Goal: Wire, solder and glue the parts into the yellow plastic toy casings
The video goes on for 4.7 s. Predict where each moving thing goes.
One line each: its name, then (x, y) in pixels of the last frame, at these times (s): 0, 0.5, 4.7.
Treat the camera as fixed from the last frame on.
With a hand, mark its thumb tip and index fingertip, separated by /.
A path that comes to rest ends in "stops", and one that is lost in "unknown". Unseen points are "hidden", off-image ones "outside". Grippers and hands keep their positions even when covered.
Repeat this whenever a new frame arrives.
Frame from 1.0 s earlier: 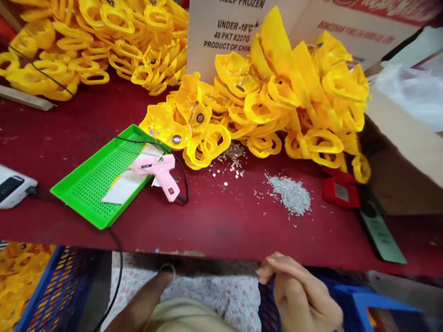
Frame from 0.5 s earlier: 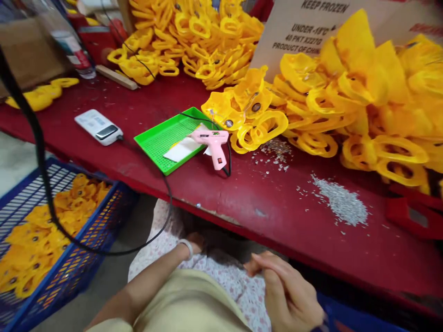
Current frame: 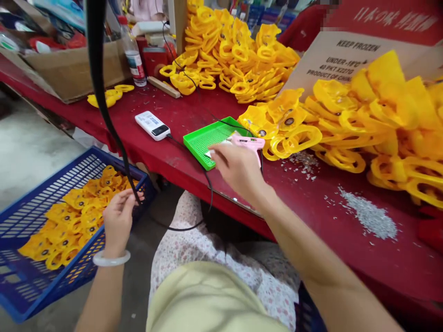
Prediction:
long black cable: (137, 198) (128, 176) hidden
left hand: (133, 196)/(133, 190) (116, 206)/(121, 205) unknown
right hand: (211, 154)/(209, 152) (151, 119)/(141, 120) unknown

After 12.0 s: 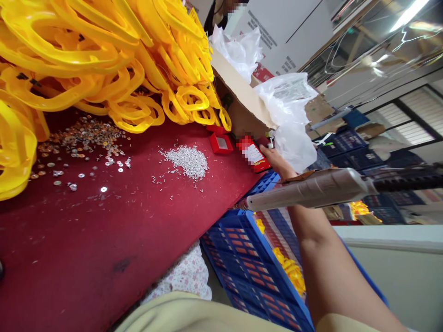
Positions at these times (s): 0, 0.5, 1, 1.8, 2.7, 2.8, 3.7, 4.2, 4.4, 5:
pale green smartphone: hidden (236, 150) (247, 173) stops

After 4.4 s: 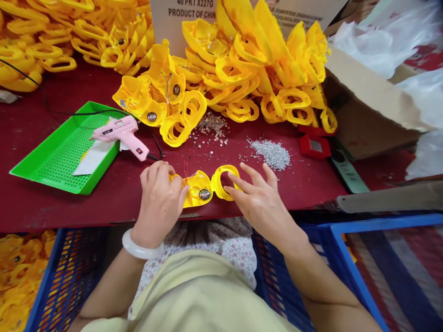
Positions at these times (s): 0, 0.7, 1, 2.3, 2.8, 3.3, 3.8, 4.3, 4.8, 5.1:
yellow toy casing half: (196, 188) (194, 183) (195, 185) (199, 185) (195, 184) (196, 184) (195, 183) (196, 185) (199, 180) (205, 181)
small round speaker with wires: (204, 195) hidden hidden (206, 201) (199, 190) (199, 188) (198, 189) (199, 189) (200, 183) (200, 183)
left hand: (185, 187)/(180, 184) (199, 197)/(206, 181) (197, 191)/(197, 184) (182, 185)/(185, 186) (197, 209)/(191, 196) (188, 201)/(189, 199) (188, 202)/(191, 200) (186, 203)/(190, 202) (170, 197)/(189, 190) (167, 195)/(189, 188)
right hand: (234, 192)/(227, 189) (207, 190)/(203, 190) (206, 186)/(203, 181) (214, 203)/(210, 199) (201, 188)/(201, 187) (202, 187)/(202, 188) (200, 189)/(200, 190) (199, 205)/(200, 190) (216, 188)/(214, 177) (204, 141)/(202, 134)

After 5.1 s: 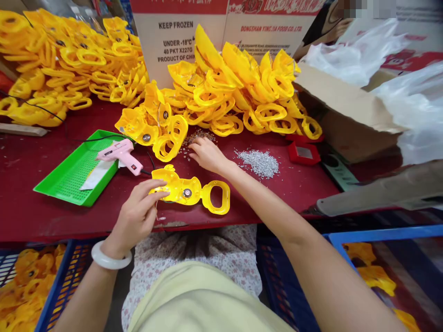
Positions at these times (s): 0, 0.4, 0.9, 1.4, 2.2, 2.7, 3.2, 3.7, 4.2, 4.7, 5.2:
yellow toy casing half: (188, 191) (188, 191) (188, 190) (188, 190) (188, 190) (188, 190) (188, 190) (188, 190) (188, 190) (188, 191) (198, 198)
gray electric screwdriver: (384, 193) (384, 193) (384, 193) (400, 194) (313, 239) (311, 245) (315, 252) (315, 254) (311, 254) (309, 217) (286, 170)
left hand: (152, 203)/(169, 196) (157, 202)/(168, 198) (190, 167)/(190, 165) (199, 159)/(199, 160) (202, 231)/(207, 233) (201, 235)/(205, 234) (201, 233)/(206, 234) (203, 232)/(207, 234) (204, 233)/(207, 229) (185, 209)/(186, 178) (198, 214)/(196, 182)
right hand: (191, 155)/(191, 149) (200, 163)/(203, 162) (233, 167)/(234, 166) (356, 196)/(355, 189) (260, 240)/(259, 220) (251, 249)/(244, 222) (263, 254)/(250, 224) (265, 259)/(251, 225) (259, 257)/(251, 228) (259, 209)/(260, 197) (219, 168)/(225, 165)

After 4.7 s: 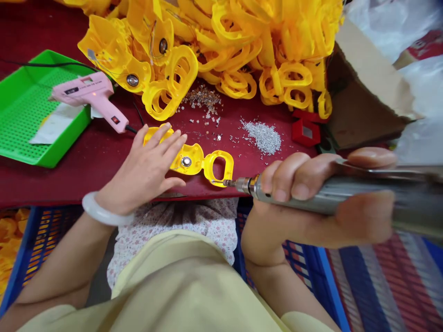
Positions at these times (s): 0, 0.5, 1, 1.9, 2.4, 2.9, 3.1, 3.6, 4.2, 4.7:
yellow toy casing half: (187, 159) (197, 168) (198, 168) (200, 165) stops
gray electric screwdriver: (346, 196) (307, 132) (285, 132) (427, 196) (410, 201) (388, 213) (354, 231) (340, 231) (348, 203) (311, 154)
left hand: (184, 179)/(188, 142) (197, 186)/(199, 148) (199, 185)/(199, 150) (194, 139)/(193, 127) (188, 114)/(188, 116) (209, 202)/(208, 204) (207, 210)/(205, 212) (207, 208)/(206, 208) (207, 199)/(206, 167) (200, 180)/(204, 151)
right hand: (371, 187)/(366, 166) (259, 124)/(264, 122) (242, 127)/(246, 134) (373, 214)/(351, 164) (355, 212)/(342, 179) (372, 216)/(380, 186) (363, 244)/(372, 210) (328, 245)/(334, 212) (361, 193)/(374, 175) (258, 151)/(270, 139)

